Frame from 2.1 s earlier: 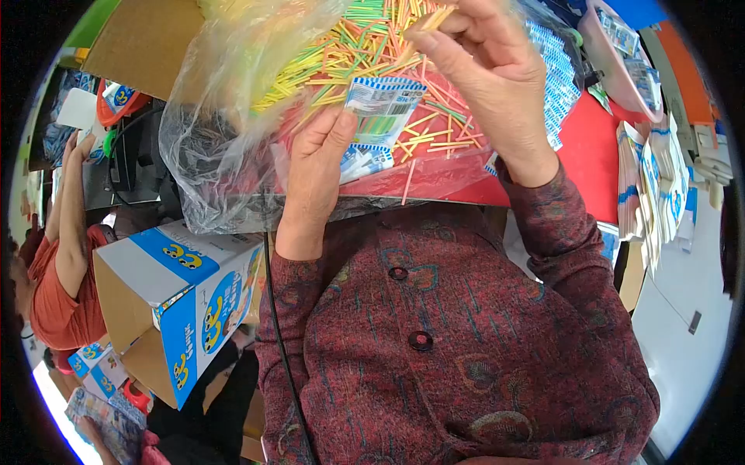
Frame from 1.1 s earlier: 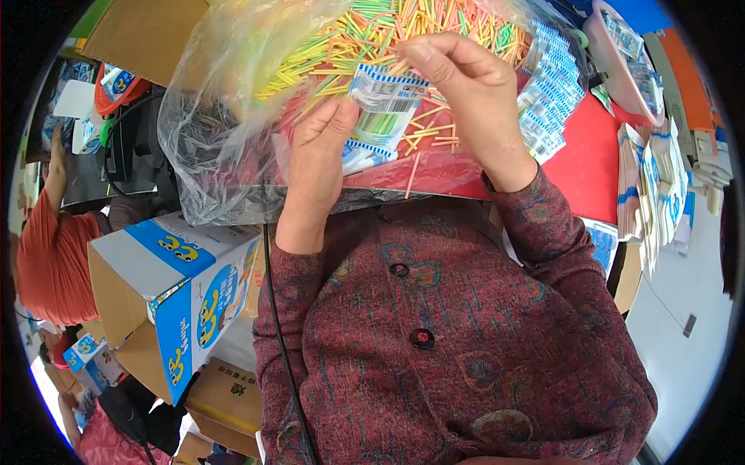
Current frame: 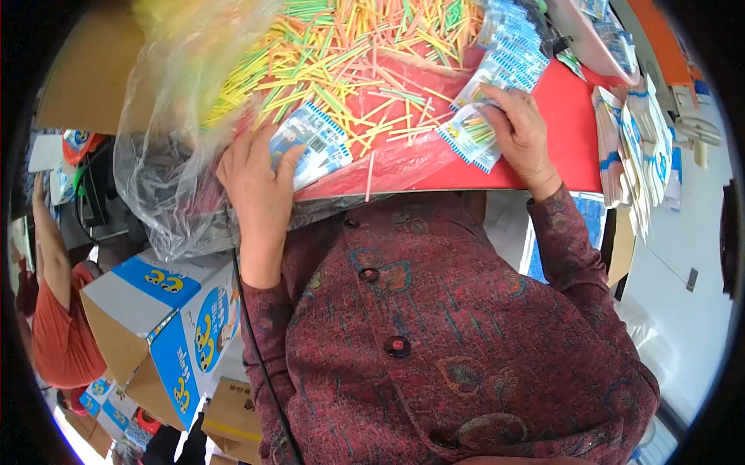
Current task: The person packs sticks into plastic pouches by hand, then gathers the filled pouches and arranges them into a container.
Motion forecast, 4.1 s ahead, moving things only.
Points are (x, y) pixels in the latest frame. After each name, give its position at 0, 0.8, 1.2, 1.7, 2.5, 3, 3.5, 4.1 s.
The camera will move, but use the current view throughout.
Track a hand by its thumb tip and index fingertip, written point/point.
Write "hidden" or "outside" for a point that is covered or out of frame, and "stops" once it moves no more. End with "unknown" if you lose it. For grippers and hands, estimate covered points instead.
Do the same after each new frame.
blue and white plastic pouch: (310, 139) (289, 138) (280, 141) (290, 136) (299, 132) (300, 135) (297, 137) (314, 131)
left hand: (294, 150)/(275, 129) (278, 133)/(266, 124) (260, 128)/(258, 126) (290, 137)/(287, 137) (297, 133)/(290, 131) (298, 134)/(291, 134) (299, 134)/(290, 134) (311, 130)/(302, 130)
right hand: (489, 112)/(486, 90) (488, 124)/(484, 91) (336, 109)/(320, 83) (305, 118)/(322, 116) (344, 60)/(334, 53) (294, 55)/(309, 40) (306, 82)/(317, 59) (279, 56)/(280, 45)

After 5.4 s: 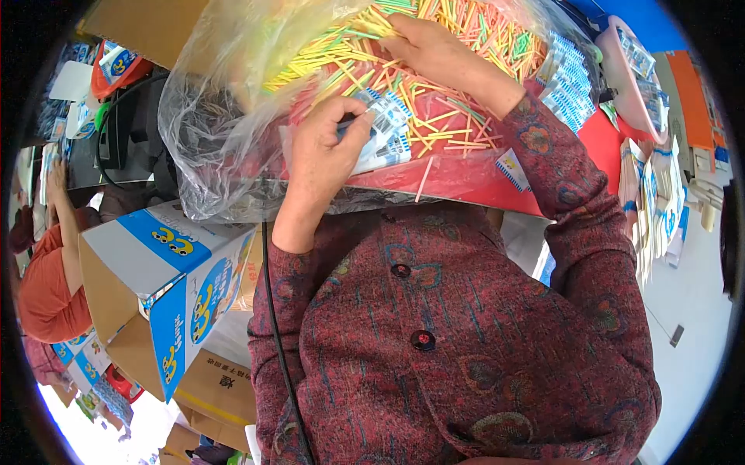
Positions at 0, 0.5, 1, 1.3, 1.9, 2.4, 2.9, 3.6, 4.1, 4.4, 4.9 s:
blue and white plastic pouch: (377, 123) (412, 77) (394, 77) (374, 76) (343, 98) (354, 96) (429, 136) (407, 112) (407, 113) (400, 110) (401, 114)
bunch of colored sticks: (378, 26) (405, 30) (439, 28) (418, 39) (431, 63) (442, 40) (436, 82) (499, 57) (462, 59) (446, 56) (440, 77)
left hand: (367, 119)/(360, 119) (376, 66)/(376, 66) (360, 60)/(393, 36) (336, 69)/(372, 34) (315, 93)/(319, 88) (333, 95)/(331, 93) (417, 125)/(410, 120) (387, 109)/(379, 100) (388, 110)/(377, 101) (383, 107)/(373, 97) (385, 102)/(375, 93)
right hand: (383, 42)/(395, 38) (420, 67)/(412, 48) outside/(419, 10) (400, 37)/(387, 44) (422, 70)/(430, 56) (433, 50)/(439, 52) (420, 98)/(408, 100) outside/(479, 27) (481, 10)/(420, 55) (476, 2)/(424, 35) (413, 55)/(375, 70)

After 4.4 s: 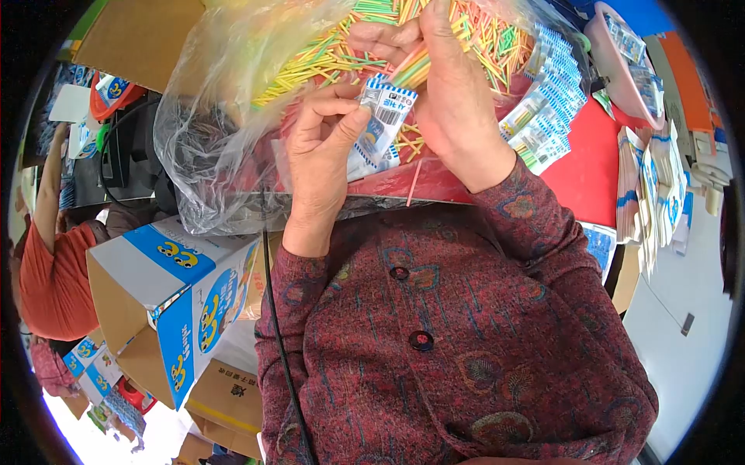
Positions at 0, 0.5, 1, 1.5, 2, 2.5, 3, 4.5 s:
blue and white plastic pouch: (381, 119) (379, 124) (396, 113) (412, 117) (536, 148) (519, 158) (504, 170) (504, 170)
bunch of colored sticks: (419, 62) (417, 82) hidden hidden hidden hidden hidden hidden
blue and white plastic pouch: hidden hidden hidden hidden (383, 142) (354, 135) (347, 124) (365, 111)
left hand: (366, 116)/(355, 108) (367, 111)/(356, 103) (380, 116)/(381, 96) (401, 118)/(405, 107) (373, 122)/(372, 112) (339, 133)/(328, 120) (332, 126)/(325, 107) (345, 123)/(344, 120)
right hand: (444, 3)/(395, 43) (385, 64)/(354, 82) (411, 37)/(370, 28) (413, 126)/(400, 81) (540, 141)/(536, 110) (531, 134)/(541, 105) (358, 104)/(364, 96) (377, 22)/(380, 18)

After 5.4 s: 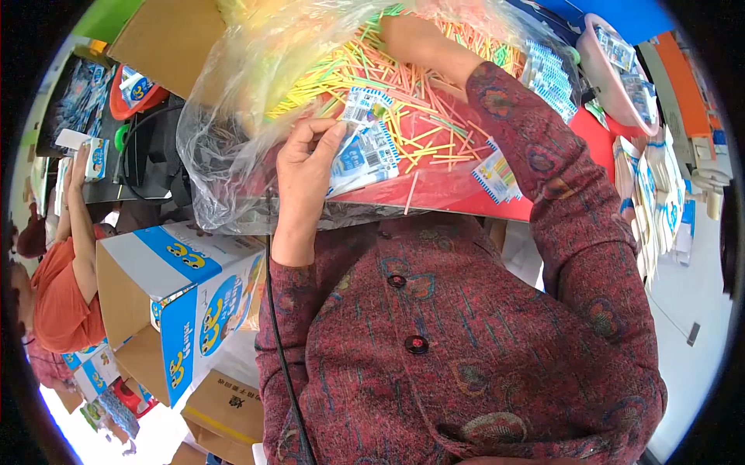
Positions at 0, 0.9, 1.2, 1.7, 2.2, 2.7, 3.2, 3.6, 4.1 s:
blue and white plastic pouch: (359, 117) (339, 91) (298, 96) (315, 114) (317, 114) (363, 102) (374, 120) (374, 123) (374, 129)
bunch of green and yellow sticks: (389, 14) (380, 55) (413, 24) (412, 24) (411, 24) (407, 110) (461, 90) (427, 68) (393, 83)
left hand: (339, 129)/(340, 126) (327, 99)/(344, 72) (275, 107)/(294, 80) (301, 124)/(307, 117) (301, 122)/(308, 116) (326, 106)/(333, 106) (347, 133)/(343, 129) (355, 136)/(349, 130) (359, 139)/(351, 136)
right hand: (388, 40)/(395, 33) (361, 63)/(350, 66) (402, 26)/(394, 38) (384, 53)/(403, 49) (402, 33)/(403, 39) (388, 109)/(381, 125) (429, 47)/(418, 83) (445, 8)/(404, 57) (415, 29)/(369, 70)

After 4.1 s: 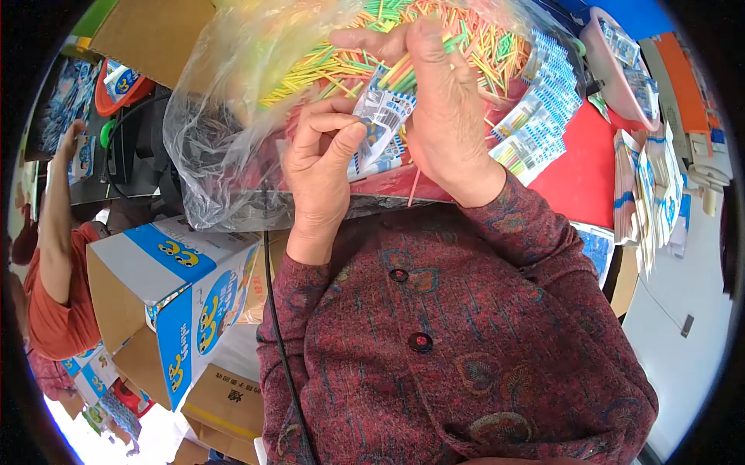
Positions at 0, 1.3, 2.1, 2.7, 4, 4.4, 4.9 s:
blue and white plastic pouch: (380, 117) (390, 125) (407, 120) (529, 161) (496, 172) stops
bunch of green and yellow sticks: (410, 70) (425, 52) hidden hidden hidden hidden hidden
left hand: (364, 129)/(355, 125) (364, 124)/(360, 106) (388, 131)/(386, 119) (363, 147)/(357, 134) (363, 141)/(355, 113) (355, 131)/(352, 123) (360, 136)/(355, 133)
right hand: (439, 12)/(381, 54) (391, 47)/(346, 55) (391, 100)/(383, 78) (522, 137)/(526, 125) (386, 132)/(387, 130) (400, 83)/(401, 88) (378, 66)/(388, 63)

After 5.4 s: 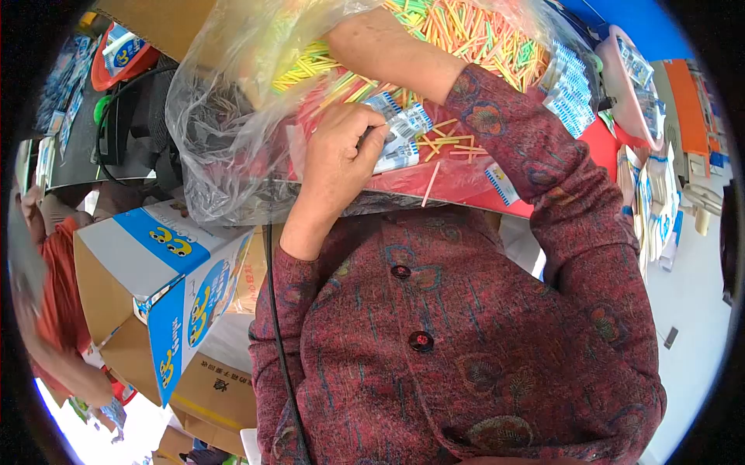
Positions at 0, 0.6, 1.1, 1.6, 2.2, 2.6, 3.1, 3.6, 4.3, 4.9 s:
blue and white plastic pouch: (399, 127) (400, 126) (384, 109) (405, 85) (354, 103) (356, 105) (374, 97) (360, 91) (412, 105) (409, 107)
bunch of colored sticks: hidden hidden (380, 30) (403, 50) (427, 73) (440, 50) (434, 59) (428, 68) (518, 48) (503, 82)
left hand: (382, 132)/(377, 127) (385, 132)/(378, 128) (367, 120)/(366, 120) (380, 94)/(384, 93) (342, 98)/(349, 94) (339, 101)/(346, 96) (373, 94)/(393, 71) (350, 95)/(369, 62) (402, 114)/(394, 105) (391, 110)/(387, 105)
right hand: (351, 46)/(361, 41) (344, 47)/(350, 42) (387, 53)/(386, 47) (413, 88)/(392, 67) (437, 83)/(441, 70) (434, 66)/(437, 61) (436, 29)/(409, 30) (401, 62)/(384, 49) (541, 16)/(492, 4) (519, 66)/(486, 53)

